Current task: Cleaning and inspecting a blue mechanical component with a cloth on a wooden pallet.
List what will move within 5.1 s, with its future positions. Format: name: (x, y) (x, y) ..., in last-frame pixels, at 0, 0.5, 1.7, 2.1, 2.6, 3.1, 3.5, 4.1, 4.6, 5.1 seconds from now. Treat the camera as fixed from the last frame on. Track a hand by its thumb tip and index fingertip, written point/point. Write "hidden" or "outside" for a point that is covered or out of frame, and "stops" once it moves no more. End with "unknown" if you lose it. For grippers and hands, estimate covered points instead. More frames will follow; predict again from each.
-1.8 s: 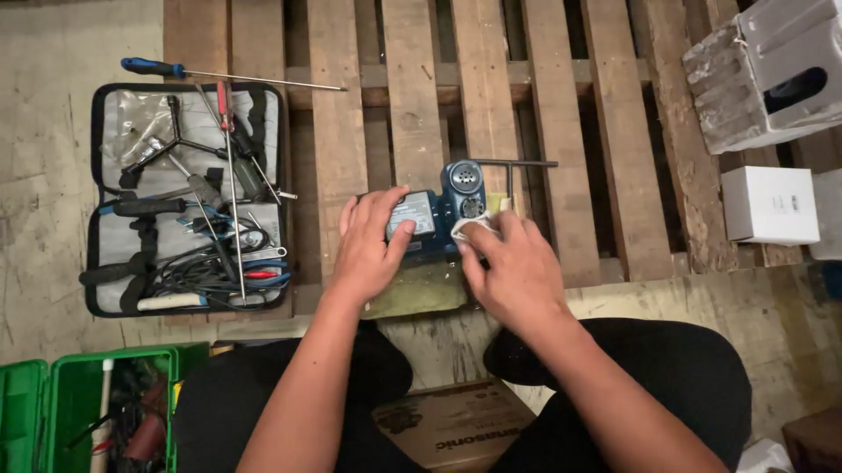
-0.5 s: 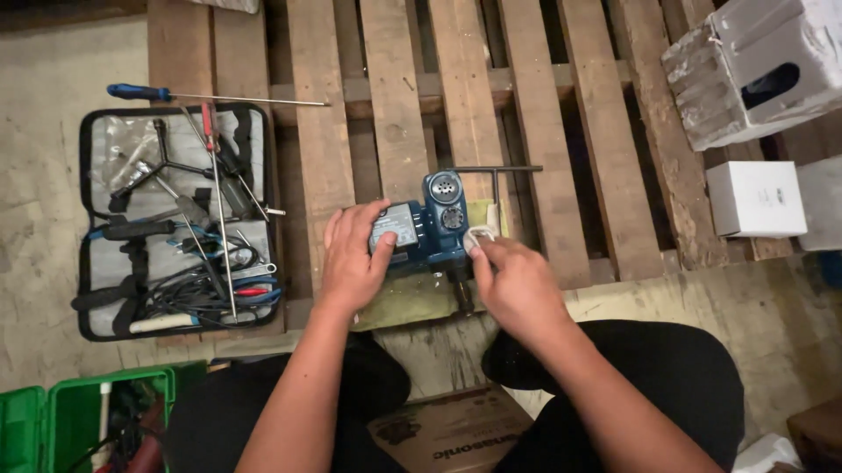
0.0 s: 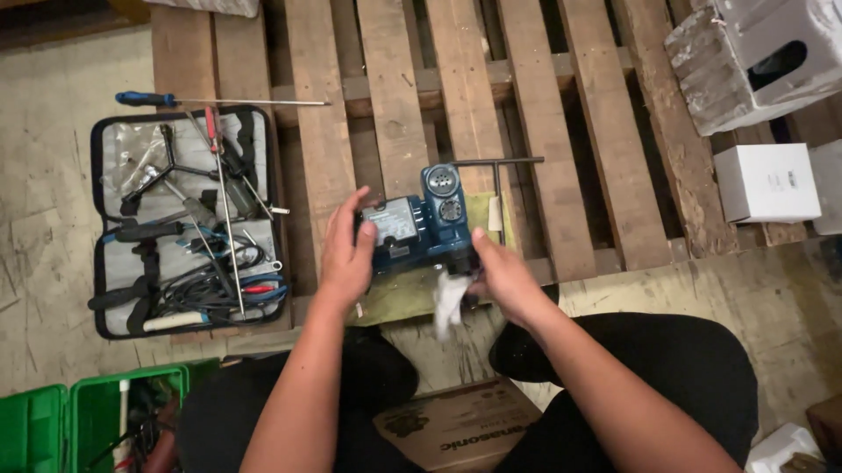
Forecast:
blue water pump: (418, 226) (419, 226) (404, 226) (403, 228) (391, 234) (389, 233) (387, 233) stops
white cloth: (450, 301) (447, 297) (409, 270) (407, 270) (433, 244) (447, 248) (422, 255) (414, 254) (418, 244) (419, 247)
left hand: (367, 225)/(368, 192) (400, 253)/(376, 207) (363, 211)/(344, 233) (366, 214)/(345, 233) (362, 218)/(345, 242) (360, 221)/(344, 243) (358, 213)/(340, 238) (337, 201)/(331, 233) (342, 202)/(332, 231) (345, 205)/(333, 235)
right hand: (467, 222)/(458, 247) (426, 268)/(467, 240) (364, 348)/(373, 287) (377, 331)/(377, 283) (406, 278)/(401, 239) (378, 263)/(395, 228) (408, 296)/(405, 283) (421, 275)/(420, 253) (423, 261)/(415, 251) (423, 271)/(417, 252)

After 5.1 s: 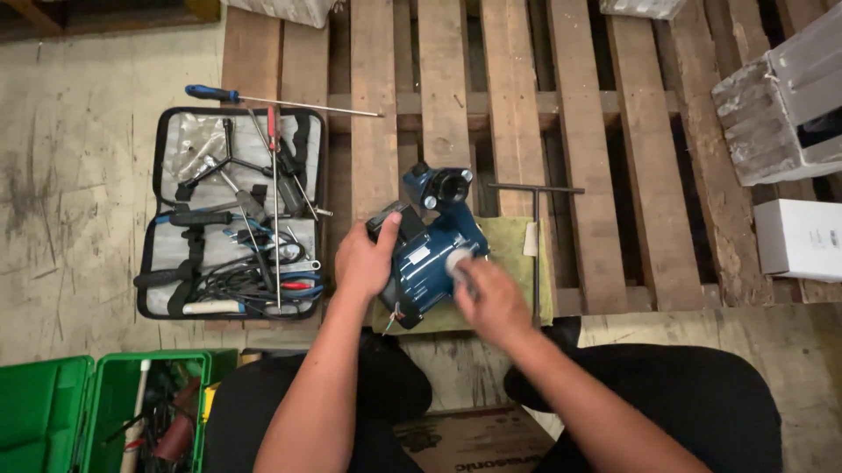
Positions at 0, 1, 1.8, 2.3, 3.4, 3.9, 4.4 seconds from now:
white cloth: (459, 263) (433, 288) (457, 289) (490, 275) (489, 264) (489, 234) (507, 245)
left hand: (401, 214)/(379, 241) (405, 220)/(382, 244) (402, 215)/(382, 243) (399, 215)/(380, 243) (397, 225)/(378, 246) (403, 230)/(379, 254) (427, 234)/(394, 251)
right hand: (460, 287)/(457, 268) (429, 300)/(428, 290) (460, 307)/(456, 292) (498, 276)/(498, 260) (492, 253)/(487, 242) (489, 238)/(491, 227) (442, 259)/(445, 230)

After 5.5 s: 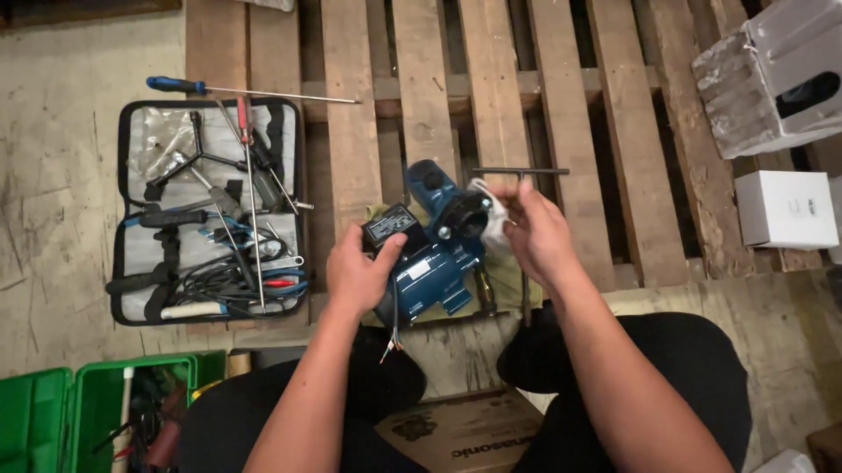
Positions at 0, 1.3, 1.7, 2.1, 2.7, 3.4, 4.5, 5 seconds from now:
blue water pump: (428, 246) (442, 255) (436, 265) (434, 257) (428, 245) (414, 260) (403, 261) (406, 262)
white cloth: (492, 214) hidden (487, 284) (480, 281) (478, 240) (447, 273) (454, 284) (445, 279)
left hand: (408, 235)/(374, 246) (447, 295)/(406, 224) (403, 249)/(383, 215) (410, 226)/(382, 197) (416, 232)/(398, 203) (371, 229)/(362, 208) (353, 225)/(348, 207) (361, 227)/(351, 208)
right hand: (516, 182)/(489, 185) (456, 171)/(445, 195) (458, 201)/(445, 220) (452, 199)/(456, 232) (415, 295)/(420, 287) (437, 294)/(436, 289) (458, 285)/(458, 273) (450, 294)/(432, 284)

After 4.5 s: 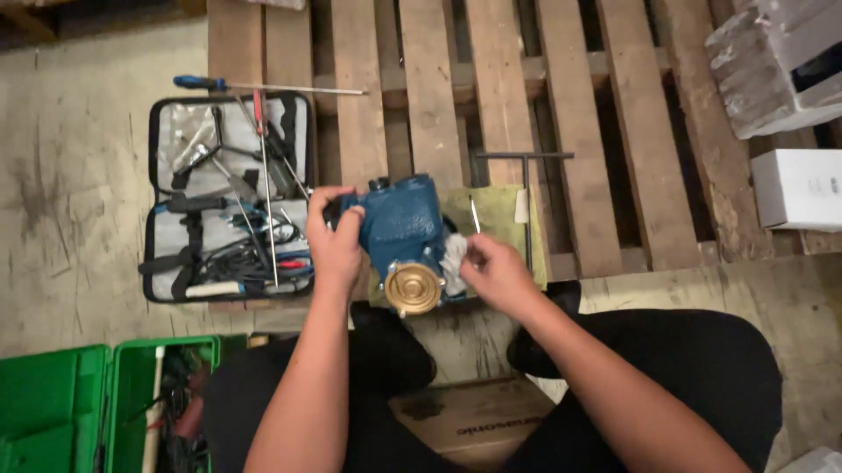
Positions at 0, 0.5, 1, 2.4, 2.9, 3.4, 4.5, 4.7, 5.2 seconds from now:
blue water pump: (404, 239) (407, 240) (409, 241) (407, 231) (425, 238) (431, 241) (436, 229) (438, 229) (427, 226)
white cloth: (454, 263) (440, 253) (461, 277) (506, 225) stops
left hand: (356, 206)/(351, 188) (363, 207)/(353, 189) (363, 207)/(354, 189) (362, 199)/(355, 182) (385, 214)/(376, 195) (400, 206)/(383, 187) (415, 210)/(397, 187) (412, 209)/(394, 185) (397, 198)/(387, 179)
right hand: (460, 266)/(460, 254) (447, 269)/(429, 259) (461, 271)/(459, 270) unknown

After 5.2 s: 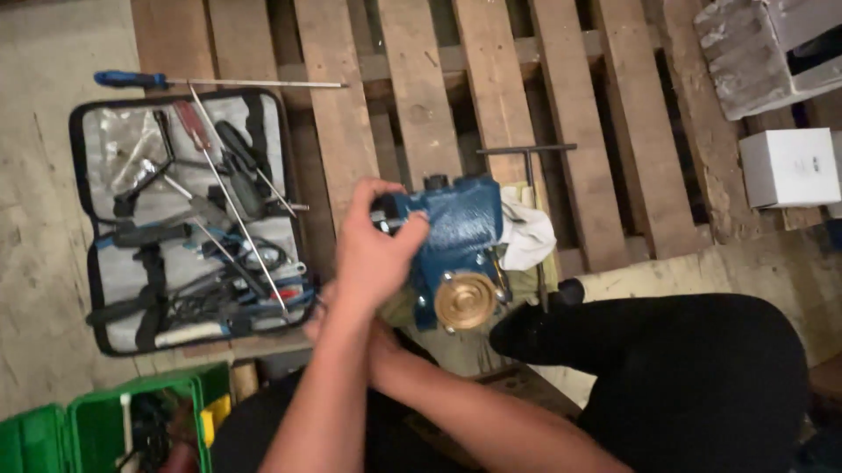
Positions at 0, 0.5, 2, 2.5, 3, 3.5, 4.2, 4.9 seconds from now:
blue water pump: (454, 244) (438, 258) (436, 240) stops
small thin metal tool: hidden hidden (478, 248) (478, 251) (481, 281) (478, 255) stops
left hand: (418, 216)/(401, 192) (390, 223)/(379, 198) (390, 220)/(373, 198) (390, 222)/(373, 200) stops
right hand: (375, 262)/(383, 257) (539, 313)/(536, 301) (483, 272)/(478, 265) (482, 276)/(475, 268) (467, 290)/(464, 273) (486, 271)/(480, 264) (478, 280)/(472, 274) (477, 282)/(471, 276)

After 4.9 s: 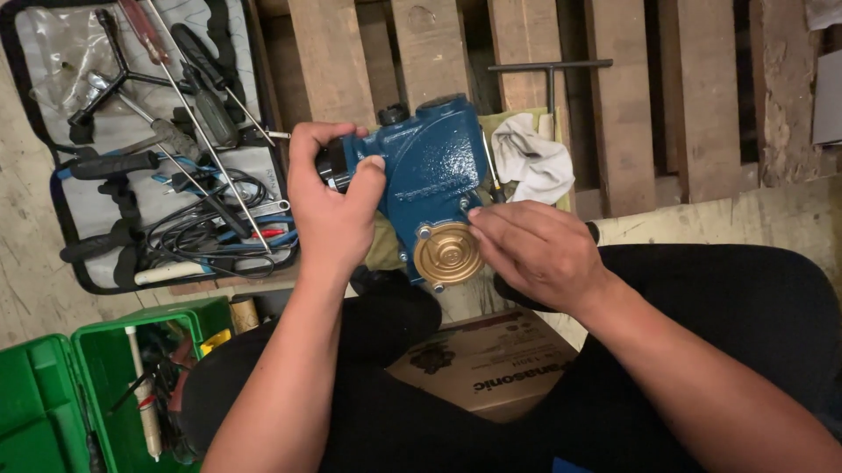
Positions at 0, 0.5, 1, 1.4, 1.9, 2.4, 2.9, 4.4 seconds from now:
small thin metal tool: (475, 200) (471, 213) (483, 202) (481, 203) (478, 203) (470, 212) (463, 209) (463, 212)
right hand: (470, 229)/(463, 222) (475, 230)/(469, 222) (485, 204)/(476, 196) (490, 201)/(478, 196) (488, 201)/(477, 196) (485, 210)/(474, 205) (474, 226)/(461, 216) (470, 234)/(464, 223)

